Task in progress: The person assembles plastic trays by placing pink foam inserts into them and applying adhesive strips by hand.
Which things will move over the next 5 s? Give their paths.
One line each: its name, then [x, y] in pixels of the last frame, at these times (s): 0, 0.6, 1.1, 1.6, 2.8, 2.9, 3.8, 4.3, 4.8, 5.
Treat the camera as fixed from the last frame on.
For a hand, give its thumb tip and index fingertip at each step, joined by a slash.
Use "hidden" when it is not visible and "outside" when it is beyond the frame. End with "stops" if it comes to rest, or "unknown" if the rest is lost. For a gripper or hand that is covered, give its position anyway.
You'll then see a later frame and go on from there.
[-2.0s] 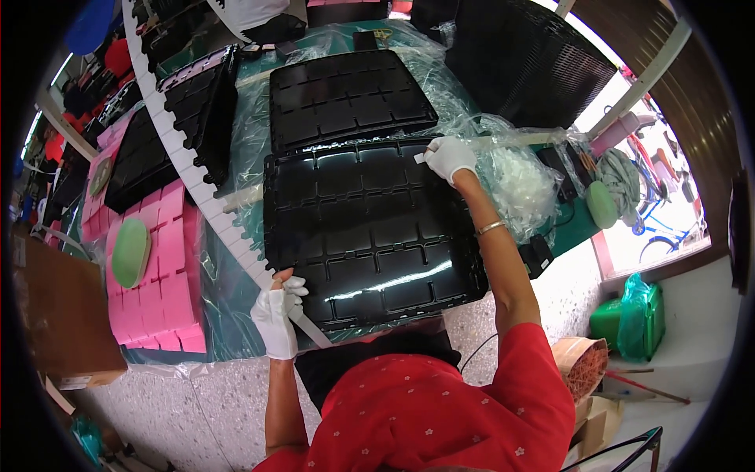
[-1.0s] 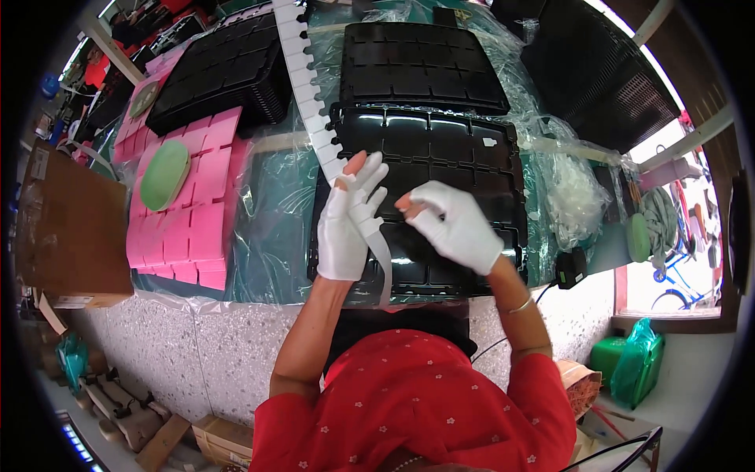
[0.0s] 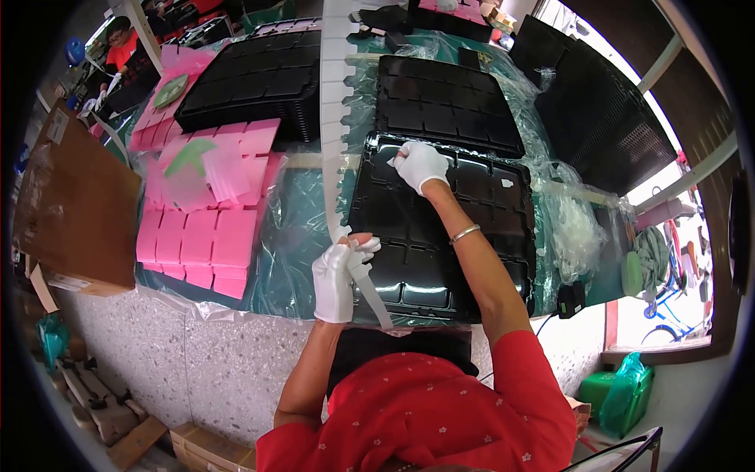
long white strip of adhesive tabs: [333, 165] [329, 174] [317, 183] [348, 186] [360, 217] [363, 218] [359, 215] [354, 235] [343, 220] [322, 191]
small white adhesive tab: hidden hidden hidden hidden hidden hidden hidden hidden [379, 280] [429, 240]
left hand: [343, 238]/[364, 236] [345, 204]/[368, 195] [332, 200]/[355, 185] [341, 213]/[354, 198] [360, 266]/[355, 264] [365, 269]/[357, 262] [349, 246]/[341, 237] [347, 289]/[340, 287] [349, 276]/[347, 274] [333, 246]/[339, 239]
right hand: [396, 161]/[401, 159] [418, 164]/[418, 161] [385, 250]/[381, 231] [401, 252]/[397, 229] [409, 315]/[383, 271] [412, 314]/[384, 273] [406, 294]/[395, 279] [391, 269]/[375, 276] [391, 278]/[389, 273] [439, 241]/[437, 247]

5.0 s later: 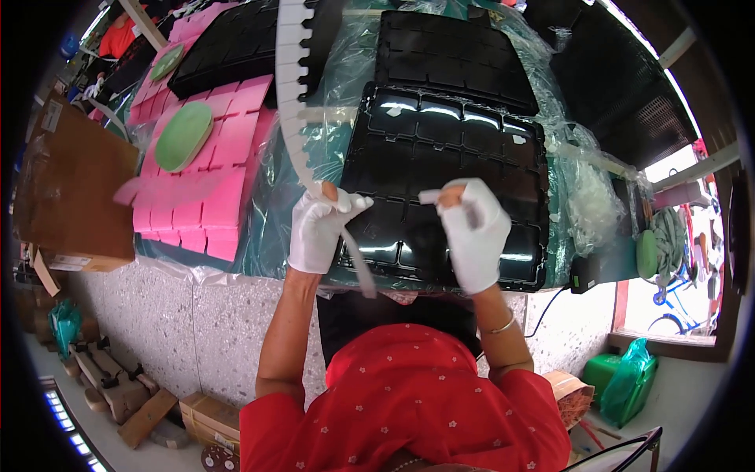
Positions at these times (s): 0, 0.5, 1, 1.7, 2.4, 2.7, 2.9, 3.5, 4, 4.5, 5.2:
long white strip of adhesive tabs: [293, 136] [328, 75] stops
small white adhesive tab: [429, 196] [459, 119] [414, 108] [394, 118] stops
left hand: [325, 204]/[331, 196] [385, 115]/[390, 103] [380, 113]/[378, 113] [287, 135]/[287, 135] [388, 132]/[392, 123] [395, 135]/[398, 121] [388, 140]/[390, 129] [390, 129]/[391, 123] [387, 133]/[389, 127] stops
right hand: [441, 198]/[438, 204] [470, 119]/[463, 117] [424, 103]/[419, 106] [400, 115]/[406, 111] [402, 111]/[396, 112] [401, 110]/[394, 110] [401, 109]/[393, 108] [407, 112]/[397, 114] stops

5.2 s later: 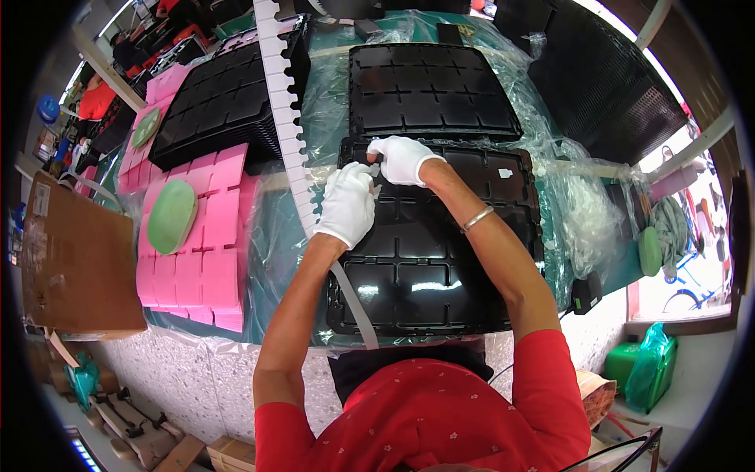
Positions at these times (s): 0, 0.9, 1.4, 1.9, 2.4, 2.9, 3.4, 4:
small white adhesive tab: [374, 169] [377, 167] [375, 168] [372, 172] [428, 161] hidden hidden hidden
left hand: [367, 189]/[367, 185] [373, 194]/[375, 177] [371, 193]/[373, 178] [366, 196]/[365, 189] [368, 189]/[370, 179] [441, 225]/[445, 224] [470, 266]/[474, 260] [468, 288]/[469, 284]
right hand: [386, 165]/[373, 159] [386, 160]/[379, 164] [382, 160]/[376, 161] [376, 165]/[378, 164] [434, 156]/[431, 161] [600, 201]/[598, 194] [498, 262]/[496, 251] [495, 284]/[491, 277]

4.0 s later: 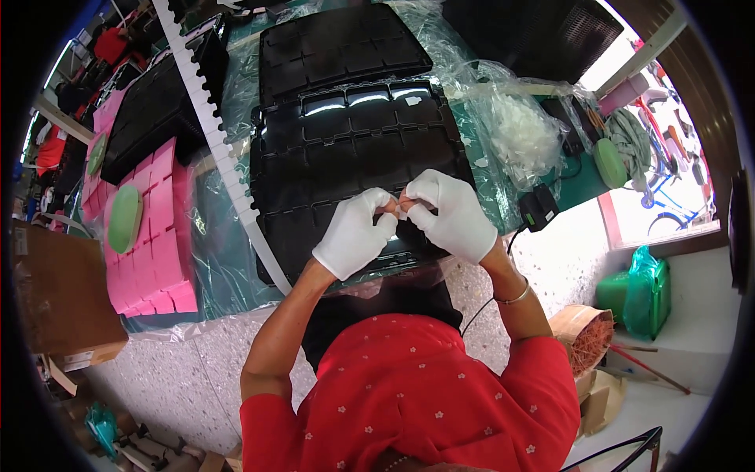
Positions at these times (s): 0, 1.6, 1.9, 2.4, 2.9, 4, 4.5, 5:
long white strip of adhesive tabs: [218, 147] [218, 147] [218, 147] [218, 147] [218, 147] [218, 147] [218, 147] [244, 164]
left hand: [388, 216]/[391, 213] [407, 105]/[411, 100] [407, 105]/[408, 101] [396, 109]/[398, 105] [403, 124]/[405, 112] [412, 140]/[405, 117] [373, 189]/[375, 149] [263, 200]/[275, 196]
right hand: [414, 205]/[409, 199] [429, 119]/[426, 105] [428, 119]/[427, 104] [417, 111]/[412, 102] [419, 104]/[411, 104] [411, 108]/[411, 107] [547, 117]/[547, 107] [296, 217]/[297, 203]

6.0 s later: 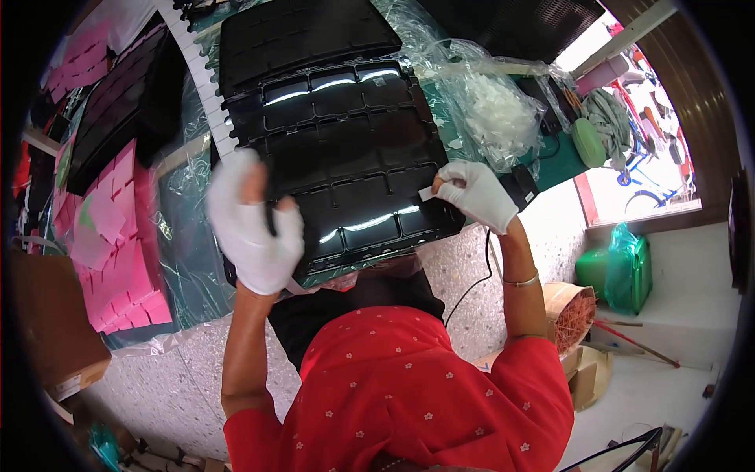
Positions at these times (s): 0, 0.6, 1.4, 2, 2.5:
small white adhesive tab: [426, 194] [415, 199] [421, 203] [420, 203] [405, 208]
left hand: [279, 202]/[260, 161] [415, 249]/[411, 218] [424, 260]/[424, 219] [418, 250]/[422, 226] [404, 253]/[404, 226]
right hand: [438, 186]/[440, 190] [425, 193]/[427, 191] [435, 196]/[428, 197] [434, 196]/[428, 196] [420, 206]/[424, 205]

